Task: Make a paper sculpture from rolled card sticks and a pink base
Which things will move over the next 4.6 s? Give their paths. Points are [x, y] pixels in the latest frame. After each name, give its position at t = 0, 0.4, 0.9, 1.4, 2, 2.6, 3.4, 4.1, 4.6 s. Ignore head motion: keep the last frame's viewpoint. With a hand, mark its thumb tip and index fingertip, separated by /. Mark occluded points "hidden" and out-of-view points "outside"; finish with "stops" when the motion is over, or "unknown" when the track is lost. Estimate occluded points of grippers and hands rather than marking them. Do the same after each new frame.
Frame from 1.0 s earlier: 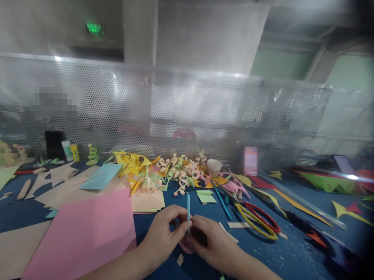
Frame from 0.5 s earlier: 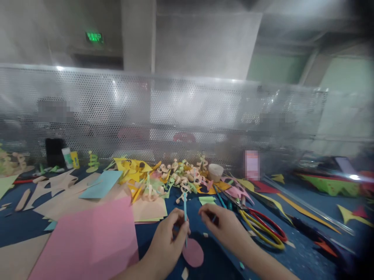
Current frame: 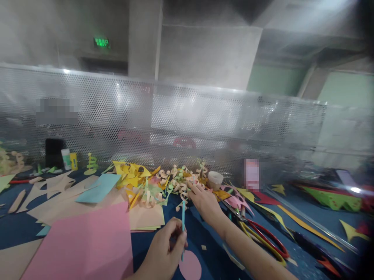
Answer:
light blue rolled card stick: [183, 229] [182, 229] [183, 230] [182, 191] [180, 184] [185, 175] [189, 173] [186, 172] [181, 172]
peach paper spiral sculpture with green base: [182, 194] [182, 189] [181, 193] [189, 191] [191, 188] [190, 189] [182, 197] stops
left hand: [186, 231]/[187, 237] [184, 229]/[185, 234] [185, 231]/[185, 237] [185, 192]/[187, 195] [186, 182]/[187, 182] [194, 183]/[192, 183] [190, 180]/[189, 176] [190, 179]/[186, 179] [186, 174]/[181, 180]
right hand: [194, 196]/[189, 198] [186, 187]/[185, 188] [185, 191]/[187, 197] [189, 190]/[189, 195] [198, 189]/[199, 194] [194, 185]/[193, 189] [184, 201]/[181, 203] [181, 201]/[179, 200] [185, 202]/[182, 198]

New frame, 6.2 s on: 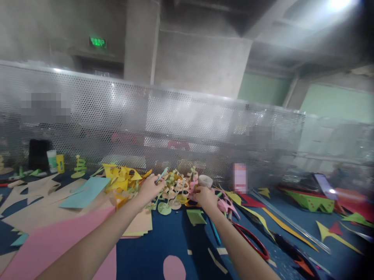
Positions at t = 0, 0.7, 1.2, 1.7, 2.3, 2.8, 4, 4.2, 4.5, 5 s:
light blue rolled card stick: [161, 177] [146, 191] [147, 195] [149, 197] [150, 190] [149, 179] [145, 179] [138, 177] [139, 171] [148, 178]
paper spiral sculpture with pale green base: [139, 198] [139, 198] [141, 202] [142, 202] [144, 198] [144, 190] [142, 190] [141, 191] [140, 196] hidden
left hand: [164, 182]/[164, 184] [141, 197]/[143, 198] [139, 200]/[142, 202] [142, 204]/[143, 204] [141, 196]/[143, 199] [142, 184]/[146, 186] [140, 179]/[140, 181] [131, 178]/[133, 181] [143, 177]/[142, 178] [152, 183]/[150, 180]
right hand: [194, 193]/[197, 192] [192, 192]/[195, 193] [191, 195]/[193, 195] [191, 195]/[194, 194] [194, 194]/[196, 192] [191, 194]/[194, 195] [161, 179]/[159, 179] [162, 182]/[159, 184] [171, 190]/[168, 189] unknown

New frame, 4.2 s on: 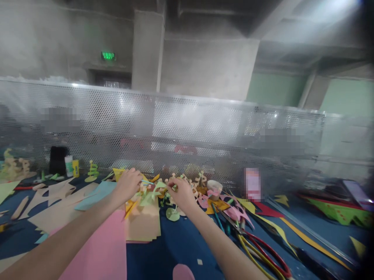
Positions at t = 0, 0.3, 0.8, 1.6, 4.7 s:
light blue rolled card stick: [146, 182] [147, 176] [156, 183] hidden hidden
left hand: [140, 183]/[141, 185] [151, 182]/[150, 183] [159, 188]/[158, 185] unknown
right hand: [169, 188]/[167, 189] [179, 195]/[176, 194] unknown

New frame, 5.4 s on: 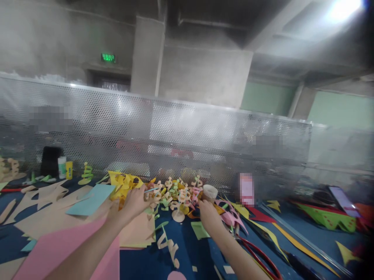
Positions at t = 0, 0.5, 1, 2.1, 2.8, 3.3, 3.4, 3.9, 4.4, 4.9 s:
light blue rolled card stick: [151, 191] [158, 210] [174, 246] [178, 240] [184, 245] [214, 249] [213, 257] [206, 273] [213, 265] [207, 267]
pink card disc: [176, 276] [176, 276] [176, 276] [176, 276] [176, 276] outside stops
left hand: [150, 199]/[147, 192] [159, 214]/[165, 220] [174, 242]/[183, 258] [175, 249]/[177, 266] [173, 255]/[178, 273] outside outside outside outside [213, 276]/[205, 277]
right hand: [197, 208]/[197, 205] [182, 214]/[177, 216] [179, 228]/[175, 235] [177, 244]/[174, 251] [182, 246]/[185, 253] [213, 252]/[212, 256] [212, 262]/[209, 265] outside [211, 268]/[210, 277] [224, 245]/[225, 257]

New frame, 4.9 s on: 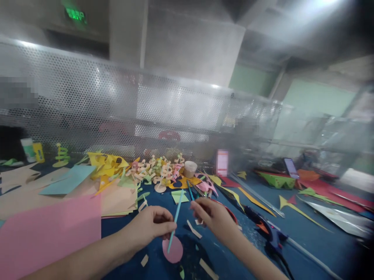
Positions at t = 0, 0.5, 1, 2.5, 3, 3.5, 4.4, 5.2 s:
light blue rolled card stick: [176, 221] [168, 227] [166, 209] [164, 213] [167, 215] [156, 182] [173, 183] [180, 183]
scissors with yellow and red handles: [223, 210] [216, 209] [210, 214] [203, 224] [203, 224] [204, 215] [207, 213] [207, 212]
left hand: [180, 226]/[174, 228] [172, 224]/[173, 212] [168, 213]/[170, 197] [169, 209]/[172, 210] [172, 217]/[174, 214] [162, 182]/[160, 182] [186, 182]/[180, 182] [192, 181]/[186, 182]
right hand: [194, 204]/[194, 213] [213, 208]/[218, 211] [201, 213]/[206, 227] [194, 226]/[199, 242] [194, 232]/[196, 241] [200, 216]/[198, 235] [199, 209]/[199, 232] [198, 211]/[198, 235]

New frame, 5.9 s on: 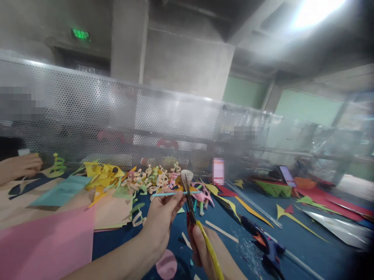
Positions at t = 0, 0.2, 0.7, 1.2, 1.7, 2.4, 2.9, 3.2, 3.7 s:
light blue rolled card stick: [171, 194] [172, 194] [174, 201] [167, 230] [168, 236] [170, 244] [167, 242] [169, 242] [168, 245]
scissors with yellow and red handles: [196, 224] [197, 224] [218, 221] [216, 225] [208, 222] stops
dark blue hot glue gun: [265, 242] [265, 242] [265, 242] [265, 242] [265, 242] [263, 238] [266, 238] [286, 223] [207, 238]
left hand: [184, 192]/[179, 191] [188, 191]/[183, 190] [183, 212]/[181, 209] [167, 246]/[172, 241] [169, 252]/[172, 253] [170, 256]/[168, 260] [167, 254]/[170, 255] [165, 259]/[175, 247] [164, 259]/[170, 257]
right hand: [191, 223]/[193, 246] [193, 222]/[192, 247] [209, 210]/[218, 225] [216, 218]/[224, 223] [208, 217]/[215, 221] [256, 233]/[273, 250] [266, 238]/[283, 254] [280, 214]/[279, 218] [205, 252]/[213, 265]

